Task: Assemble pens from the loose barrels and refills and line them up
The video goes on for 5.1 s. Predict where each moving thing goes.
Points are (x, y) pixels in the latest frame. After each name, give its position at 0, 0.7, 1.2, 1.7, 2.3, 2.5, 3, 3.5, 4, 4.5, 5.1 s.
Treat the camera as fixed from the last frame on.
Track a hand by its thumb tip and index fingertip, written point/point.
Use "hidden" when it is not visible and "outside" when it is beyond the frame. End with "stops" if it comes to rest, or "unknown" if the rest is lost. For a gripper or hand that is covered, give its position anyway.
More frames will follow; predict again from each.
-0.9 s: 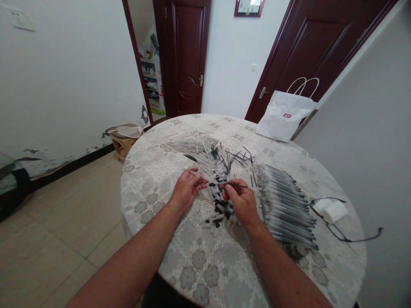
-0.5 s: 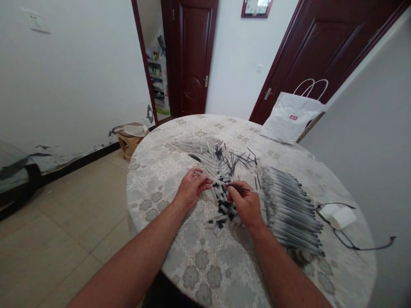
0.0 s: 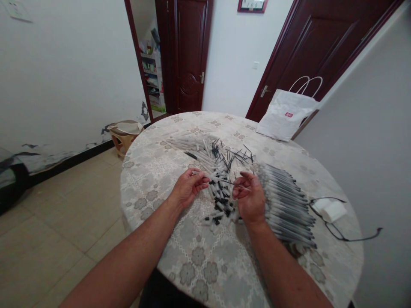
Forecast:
left hand: (205, 174)/(200, 172) (191, 169)/(193, 170) (193, 168)/(194, 170) (198, 168)/(197, 171) (200, 170)/(198, 173) (202, 171)/(199, 173) (205, 173)/(202, 173) (207, 175)/(203, 174) stops
right hand: (252, 179)/(242, 175) (233, 185)/(229, 183) (223, 190)/(222, 189) (228, 190)/(224, 187) (224, 191)/(223, 189) (226, 188)/(224, 185) (222, 186)/(220, 182) (221, 186)/(221, 183) stops

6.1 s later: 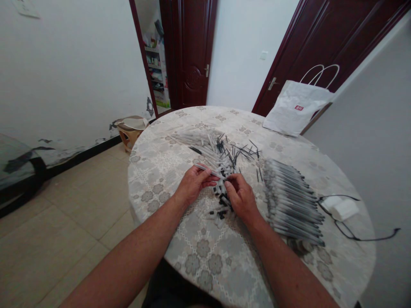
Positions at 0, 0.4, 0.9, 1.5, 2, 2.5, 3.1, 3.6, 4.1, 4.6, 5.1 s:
translucent pen barrel: (210, 171) (211, 172) (226, 172) (227, 170) (229, 171) (227, 173) (224, 172) (217, 170) (214, 175) (215, 176) (216, 178)
translucent pen cap: hidden hidden hidden hidden (205, 175) (203, 165) (204, 164) (200, 161) (200, 164) (202, 168) (208, 169)
left hand: (212, 170)/(209, 170) (213, 171)/(210, 171) (186, 158)/(187, 163) (202, 203)/(204, 201) (213, 178)/(212, 174) (204, 166)/(202, 163) (204, 166)/(202, 163) (202, 164)/(200, 160) (201, 163)/(201, 162) (203, 167)/(204, 166) (207, 166)/(209, 166)
right hand: (228, 182)/(226, 182) (229, 180)/(226, 192) (236, 178)/(232, 185) (239, 177)/(236, 179) (245, 177)/(239, 181) (246, 176)/(240, 185) (244, 177)/(239, 185) (228, 185)/(223, 180) (225, 186)/(218, 182) (224, 183)/(222, 188) (225, 186)/(223, 185)

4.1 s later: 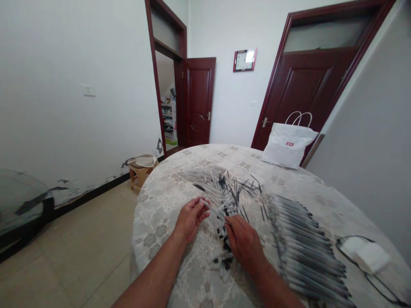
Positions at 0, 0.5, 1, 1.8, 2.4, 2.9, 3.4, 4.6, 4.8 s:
translucent pen barrel: (217, 213) (218, 214) (220, 217) (302, 233) (301, 236) hidden hidden hidden hidden
translucent pen cap: (204, 202) (206, 206) (211, 207) hidden hidden hidden hidden hidden hidden
pile of pen caps and tips: (224, 243) (224, 243) (224, 243) (224, 243) (224, 243) (224, 228) (226, 216) (232, 215) (231, 214)
left hand: (205, 201)/(205, 199) (207, 205)/(208, 204) (211, 204)/(212, 204) (205, 210)/(204, 204) (208, 216)/(207, 211) (208, 218)/(213, 212) (211, 220)/(214, 215) (219, 222)/(222, 215) (220, 221)/(218, 217)
right hand: (228, 225)/(222, 221) (227, 222)/(227, 228) (229, 225)/(227, 225) (320, 242)/(317, 240) (322, 247)/(315, 241) (227, 272)/(223, 245) (215, 245)/(213, 237) (240, 223)/(233, 218) (234, 230)/(231, 219)

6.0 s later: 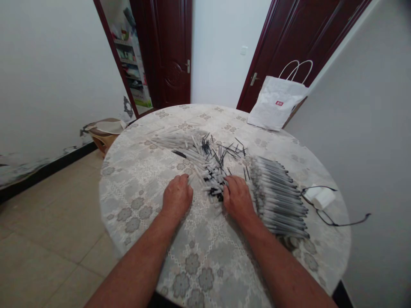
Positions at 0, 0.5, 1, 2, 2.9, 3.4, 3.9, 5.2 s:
translucent pen barrel: hidden (183, 177) (190, 177) (189, 177) (198, 182) (196, 183) (191, 179) (195, 183)
thin black ink refill: hidden hidden (228, 173) (209, 183) (210, 189) hidden hidden hidden
left hand: (187, 187)/(189, 178) (188, 179)/(186, 176) (195, 176)/(190, 175) (192, 175)/(184, 174) (196, 180)/(194, 178) (195, 180)/(194, 179) (192, 175)/(191, 178) (202, 184)/(196, 181)
right hand: (226, 187)/(223, 180) (228, 183)/(225, 178) (227, 184)/(223, 182) (223, 191)/(214, 188) (218, 196)/(212, 187) (219, 189)/(217, 188) (216, 199)/(216, 198) (212, 190)/(212, 188)

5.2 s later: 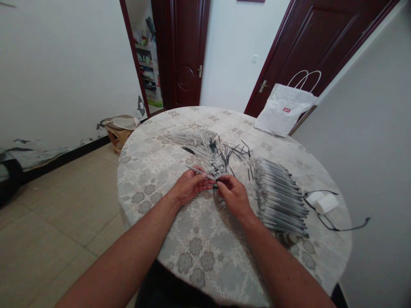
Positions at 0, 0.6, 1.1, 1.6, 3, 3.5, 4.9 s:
translucent pen barrel: (202, 175) (201, 173) (203, 174) (202, 174) (203, 176) (204, 176) (231, 165)
left hand: (209, 175)/(204, 174) (209, 176)/(204, 174) (210, 178)/(205, 175) (211, 179)/(206, 177) (211, 180)/(206, 178) (211, 180)/(206, 178) (214, 188)/(214, 182)
right hand: (218, 182)/(218, 181) (217, 183)/(217, 181) (218, 183)/(218, 180) (220, 183)/(219, 181) (220, 185)/(217, 186) (220, 185)/(217, 187) (238, 176)/(235, 172)

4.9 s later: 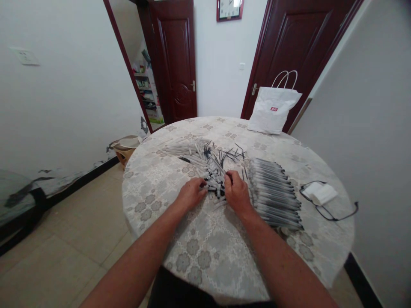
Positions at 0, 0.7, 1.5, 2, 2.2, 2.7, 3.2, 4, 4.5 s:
translucent pen barrel: (220, 168) (205, 177) (204, 180) (206, 178) (203, 179) (201, 179) (200, 182) (209, 189) (268, 182)
translucent pen cap: hidden (183, 174) (188, 177) (187, 175) (185, 173) (188, 175) (190, 178) (202, 187) hidden
left hand: (207, 191)/(207, 186) (187, 176)/(187, 174) (190, 179)/(190, 177) (187, 176)/(186, 174) (185, 174)/(184, 173) (187, 175)/(187, 173) (189, 175)/(189, 174) (203, 183)/(205, 182) (204, 184)/(205, 182)
right hand: (227, 177)/(225, 174) (219, 184)/(216, 182) (219, 184)/(216, 183) (220, 182)/(221, 181) (217, 184)/(218, 184) (213, 187)/(214, 185) (210, 191)/(205, 187) (216, 192)/(215, 191) (280, 186)/(275, 184)

